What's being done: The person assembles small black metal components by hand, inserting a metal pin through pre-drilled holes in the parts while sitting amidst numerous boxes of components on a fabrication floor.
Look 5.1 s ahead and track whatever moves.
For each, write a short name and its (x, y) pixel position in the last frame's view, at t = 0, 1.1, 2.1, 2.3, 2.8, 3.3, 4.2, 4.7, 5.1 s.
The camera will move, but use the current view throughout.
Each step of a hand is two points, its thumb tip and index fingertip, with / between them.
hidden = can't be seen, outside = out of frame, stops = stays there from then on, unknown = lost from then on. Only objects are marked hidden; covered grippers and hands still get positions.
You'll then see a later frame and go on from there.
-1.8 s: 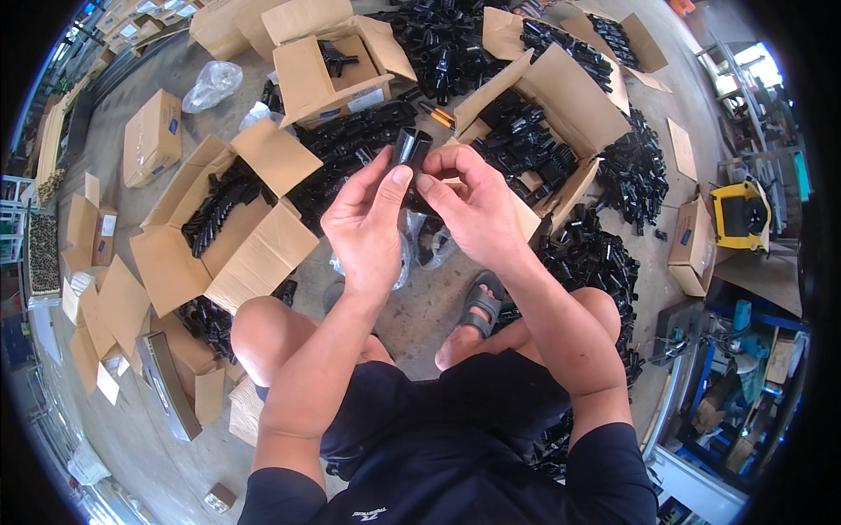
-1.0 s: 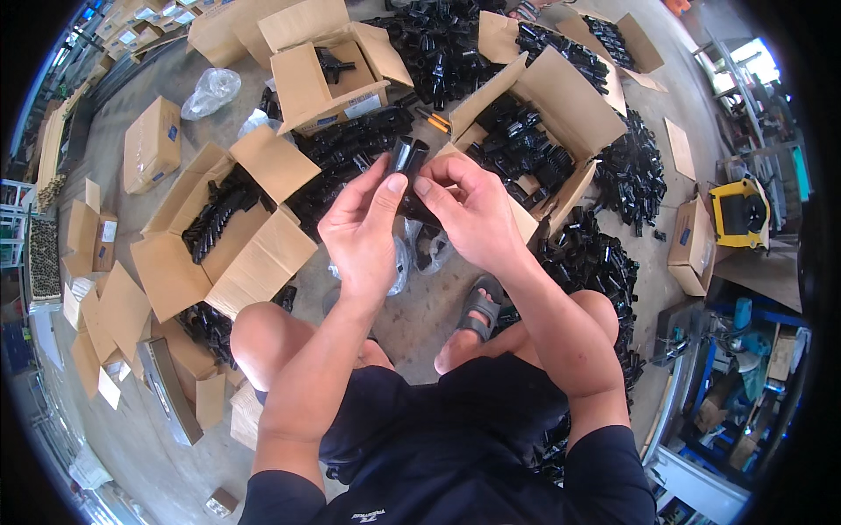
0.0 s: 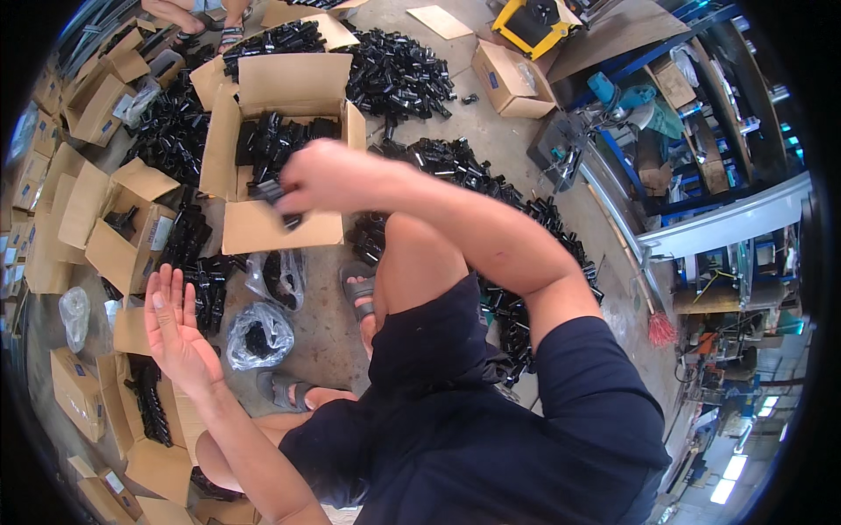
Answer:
black metal joint half: hidden hidden hidden (130, 307) (108, 322) (98, 318) (157, 286) (187, 274) (190, 274)
black metal joint half: hidden hidden hidden hidden (239, 249) (242, 259) (179, 272) (186, 277) (188, 277)
left hand: (152, 301)/(158, 274) (160, 375)/(162, 381) (68, 380)/(64, 371) (111, 319)/(119, 305) (107, 312)/(107, 312) (91, 326)/(106, 311) (149, 301)/(159, 281) (187, 288)/(186, 267) (194, 287)/(188, 267)
right hand: (286, 209)/(306, 197) (296, 319)/(276, 296) (316, 326)/(300, 305) (321, 305)/(313, 284) (250, 265)/(255, 256) (252, 265)/(254, 250) (191, 260)/(192, 246) (189, 273)/(178, 245) (189, 270)/(180, 244)

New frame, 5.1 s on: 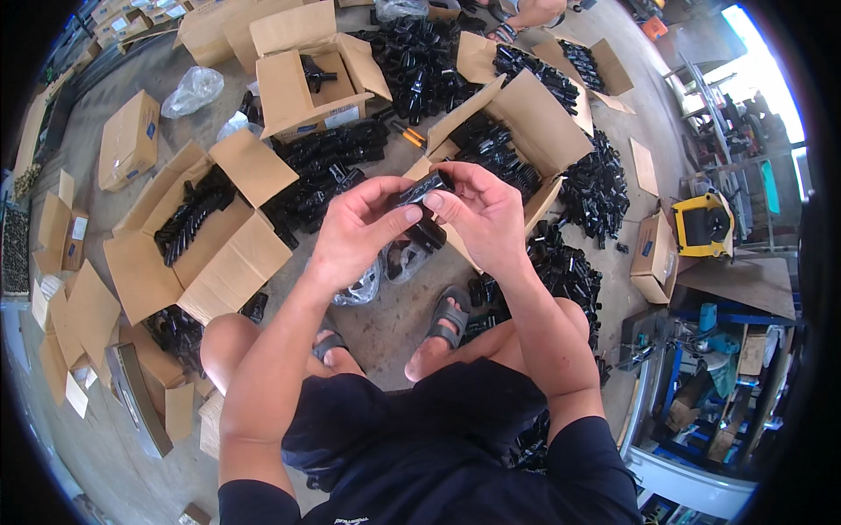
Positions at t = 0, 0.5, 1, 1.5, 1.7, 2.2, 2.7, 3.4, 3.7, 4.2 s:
black metal joint half: (419, 197) (392, 180) (357, 168) (359, 167) (360, 167) (365, 175) (401, 200) (404, 195) (396, 202) (409, 197)
black metal joint half: (426, 201) (395, 187) (357, 173) (358, 172) (358, 172) (365, 180) (402, 205) (402, 200) (396, 206) (411, 200)
left hand: (416, 210)/(415, 188) (397, 200)/(389, 176) (364, 186)/(344, 156) (354, 185)/(331, 154) (356, 189)/(337, 158) (364, 193)/(349, 163) (394, 220)/(389, 190) (391, 220)/(393, 189) (391, 215)/(386, 189) (409, 216)/(403, 187)
right hand: (432, 198)/(433, 168) (429, 184)/(416, 179) (352, 262)/(356, 256) (339, 273)/(338, 262) (347, 276)/(343, 264) (377, 281)/(371, 278) (425, 200)/(422, 186) (415, 214)/(405, 197) (411, 210)/(405, 182) (417, 206)/(411, 182)

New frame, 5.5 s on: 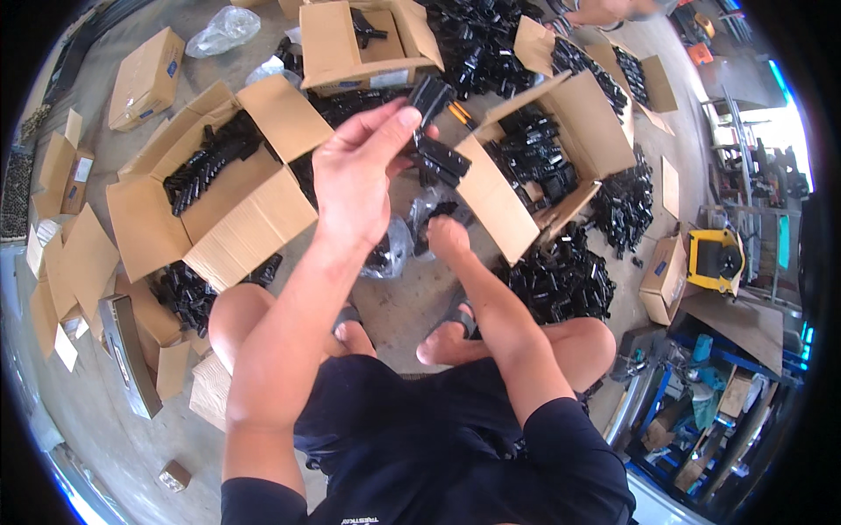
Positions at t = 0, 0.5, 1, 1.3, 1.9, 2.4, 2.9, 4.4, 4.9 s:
black metal joint half: (428, 125) (386, 109) (406, 113) (437, 122) (442, 131) (472, 136) (477, 136) (464, 132) (477, 141)
black metal joint half: (434, 130) (392, 113) (412, 119) (443, 130) (446, 139) (476, 142) (480, 141) (465, 138) (480, 147)
small metal pin: hidden hidden hidden (467, 153) (512, 112) (484, 141) (480, 148) hidden hidden
left hand: (402, 117)/(410, 106) (353, 96)/(371, 93) (377, 97)/(381, 97) (410, 110)/(413, 109) (423, 117)/(425, 113) (459, 131)/(457, 116) (467, 141)/(459, 124) (448, 143)/(447, 127) (462, 150)/(455, 130)
right hand: (428, 230)/(433, 231) (421, 241)/(426, 236) (424, 228)/(426, 226) (473, 168)/(473, 162) (527, 139)/(519, 125) (501, 139)/(494, 134) (487, 149)/(479, 145) (480, 160)/(477, 159) (491, 162)/(489, 163)

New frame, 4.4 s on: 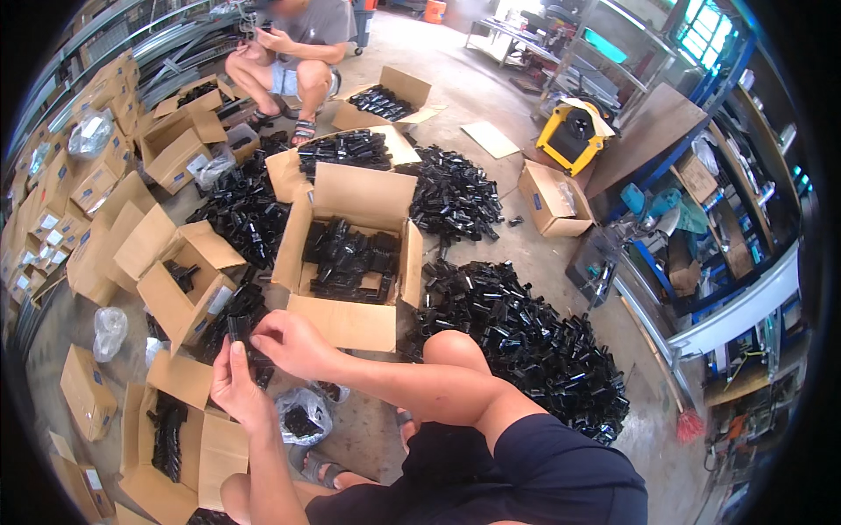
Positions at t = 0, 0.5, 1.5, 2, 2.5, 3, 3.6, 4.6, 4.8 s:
black metal joint half: (239, 331) (248, 330) (253, 324) (253, 325) (255, 325) (252, 321) (253, 322) (261, 323) (253, 321)
black metal joint half: (243, 333) (253, 332) (258, 324) (258, 325) (259, 325) (257, 322) (257, 323) (265, 324) (257, 322)
left hand: (236, 346)/(233, 334) (245, 344)/(235, 334) (250, 340)/(239, 329) (249, 339)/(239, 329) (250, 339)/(241, 328) (247, 337)/(240, 327) (246, 335)/(239, 324) (249, 329)/(242, 319) (242, 330)/(235, 320)
right hand: (259, 339)/(261, 337) (263, 336)/(266, 334) (265, 331)/(265, 331) (265, 333)/(266, 331) (264, 331)/(266, 334) (263, 327)/(265, 332) (265, 327)/(268, 331) (268, 318)/(266, 316) (264, 315)/(261, 317)

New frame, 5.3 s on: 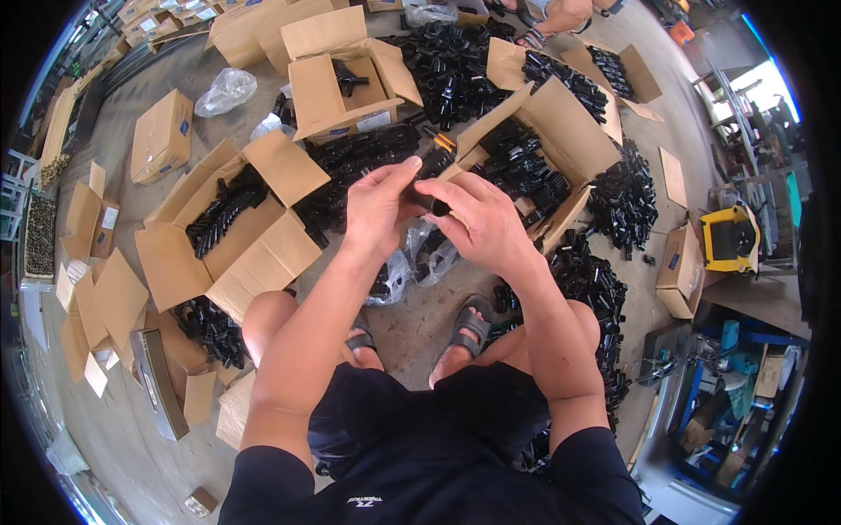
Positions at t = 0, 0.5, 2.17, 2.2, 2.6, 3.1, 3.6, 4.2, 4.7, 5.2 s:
black metal joint half: (428, 179) (453, 181) (464, 192) (464, 192) (463, 191) (405, 149) (390, 160) (386, 163) (413, 178) (445, 188)
black metal joint half: (432, 182) (457, 185) (468, 197) (468, 197) (467, 196) (409, 153) (395, 164) (391, 166) (416, 182) (448, 192)
left hand: (412, 159)/(421, 170) (451, 202)/(450, 170) (454, 208)/(459, 181) (455, 207)/(461, 180) (457, 205)/(461, 179) (409, 165)/(398, 146) (394, 179)/(373, 151) (392, 178)/(372, 155) (415, 192)/(399, 167) (441, 206)/(434, 180)
right hand: (440, 218)/(428, 182) (458, 196)/(460, 168) (465, 193)/(469, 169) (464, 193)/(469, 168) (468, 187)/(470, 164) (452, 192)/(449, 188) (381, 276)/(376, 254) (374, 258)/(369, 239) (497, 162)/(491, 149) (464, 197)/(459, 187)

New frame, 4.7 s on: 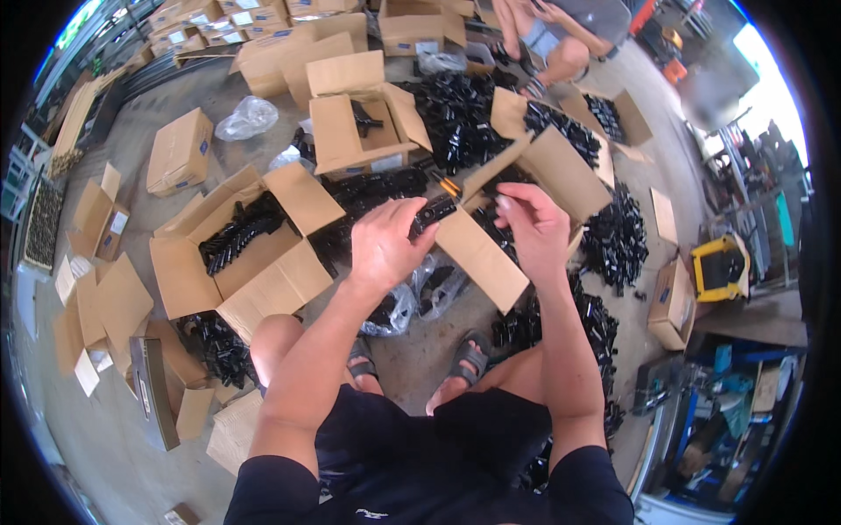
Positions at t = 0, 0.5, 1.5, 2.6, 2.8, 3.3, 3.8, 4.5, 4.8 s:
black metal joint half: (432, 214) (459, 224) (451, 222) (413, 185) (403, 186) (398, 185) (403, 195) stops
black metal joint half: (435, 218) (461, 228) (454, 226) (417, 188) (406, 189) (402, 188) (406, 198) stops
left hand: (433, 227)/(421, 204) (454, 241)/(450, 217) (452, 237)/(452, 222) (396, 178)/(395, 169) (382, 177)/(384, 170) (372, 176)/(382, 172) (377, 187)/(388, 184) (393, 195)/(393, 198) (388, 192)/(389, 192)
right hand: (504, 203)/(500, 192) (476, 232)/(471, 224) (465, 224)/(458, 209) (431, 302)/(436, 300) (432, 307)/(434, 304) (432, 304)/(434, 302) (434, 304)/(436, 302) (420, 311)/(421, 307) (421, 310)/(424, 305)

